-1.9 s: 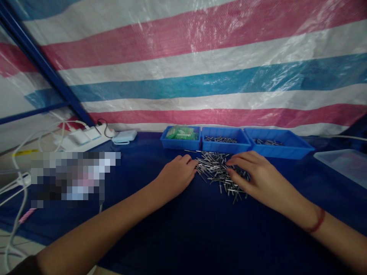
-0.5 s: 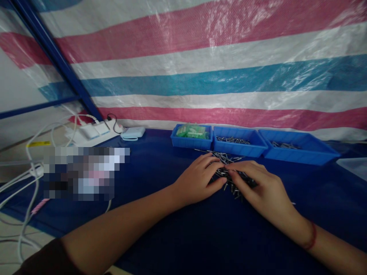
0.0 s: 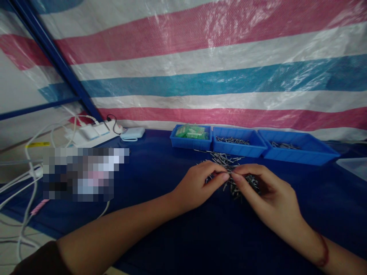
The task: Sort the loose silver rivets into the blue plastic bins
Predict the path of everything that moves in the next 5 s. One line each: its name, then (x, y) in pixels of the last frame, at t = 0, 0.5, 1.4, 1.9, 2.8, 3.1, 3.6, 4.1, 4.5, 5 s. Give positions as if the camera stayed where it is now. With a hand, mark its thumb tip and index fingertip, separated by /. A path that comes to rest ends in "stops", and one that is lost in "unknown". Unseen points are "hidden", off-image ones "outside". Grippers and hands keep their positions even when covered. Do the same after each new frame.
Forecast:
silver rivet: hidden hidden hidden hidden (287, 219) (280, 219) (234, 188) (235, 187) (237, 187) (235, 181)
left hand: (228, 176)/(229, 178) (223, 172)/(223, 172) (223, 171)/(225, 173) (223, 172)/(224, 173) (230, 187)/(236, 186) (229, 187)/(236, 186) (235, 190)/(235, 187) (233, 184)/(233, 186) (234, 185)/(233, 184) (230, 181)/(233, 179)
right hand: (235, 178)/(234, 175) (227, 181)/(223, 177) (227, 180)/(224, 181) (235, 177)/(232, 173) (291, 182)/(305, 174) (289, 220)/(300, 229) (234, 193)/(235, 200) (231, 191)/(225, 190) (232, 191)/(227, 191) (235, 187)/(232, 187)

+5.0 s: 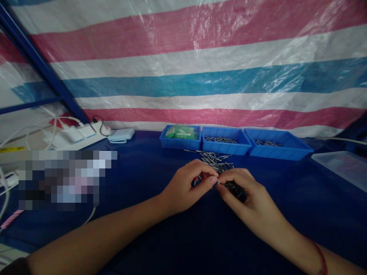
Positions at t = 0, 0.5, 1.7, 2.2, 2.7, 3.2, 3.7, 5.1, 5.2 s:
silver rivet: hidden hidden hidden (217, 178) (219, 181) (214, 178) (271, 130) hidden hidden
left hand: (215, 180)/(218, 178) (212, 175)/(215, 173) (202, 181)/(201, 180) (213, 177)/(214, 179) (219, 186)/(222, 187) (215, 181)/(215, 180) (201, 168)/(204, 159) (214, 176)/(215, 174) (214, 176)/(215, 175)
right hand: (220, 185)/(218, 186) (226, 183)/(228, 186) (236, 166)/(234, 163) (224, 184)/(221, 177) (225, 182)/(220, 182) (225, 182)/(221, 183) (275, 135)/(273, 141) (221, 184)/(217, 186) (221, 184)/(216, 186)

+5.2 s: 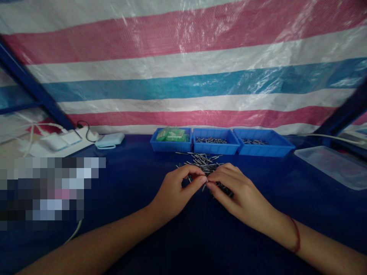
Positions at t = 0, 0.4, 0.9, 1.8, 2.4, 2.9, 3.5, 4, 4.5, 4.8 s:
silver rivet: (206, 179) (207, 178) (211, 175) (239, 142) hidden hidden hidden hidden hidden hidden
left hand: (204, 178)/(205, 177) (204, 178)/(207, 177) (204, 178)/(206, 177) (191, 178)/(185, 175) (182, 172)/(187, 172) (190, 172)/(191, 172) (205, 179)/(207, 179) (204, 179)/(208, 180) (202, 178)/(207, 176) (203, 179)/(207, 183)
right hand: (210, 186)/(207, 188) (211, 184)/(208, 188) (216, 179)/(210, 177) (241, 148)/(239, 145) (225, 168)/(220, 162) (220, 175)/(215, 171) (209, 189)/(209, 198) (209, 188)/(209, 197) (213, 182)/(209, 183) (214, 184)/(217, 194)

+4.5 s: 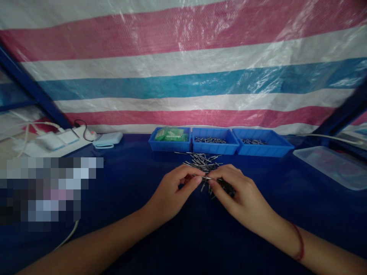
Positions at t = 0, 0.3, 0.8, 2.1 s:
left hand: (200, 178)/(205, 177) (202, 179)/(206, 183) (184, 167)/(191, 167) (202, 184)/(204, 180)
right hand: (212, 182)/(208, 183) (213, 185)/(216, 195) (260, 135)/(262, 135) (211, 185)/(206, 191)

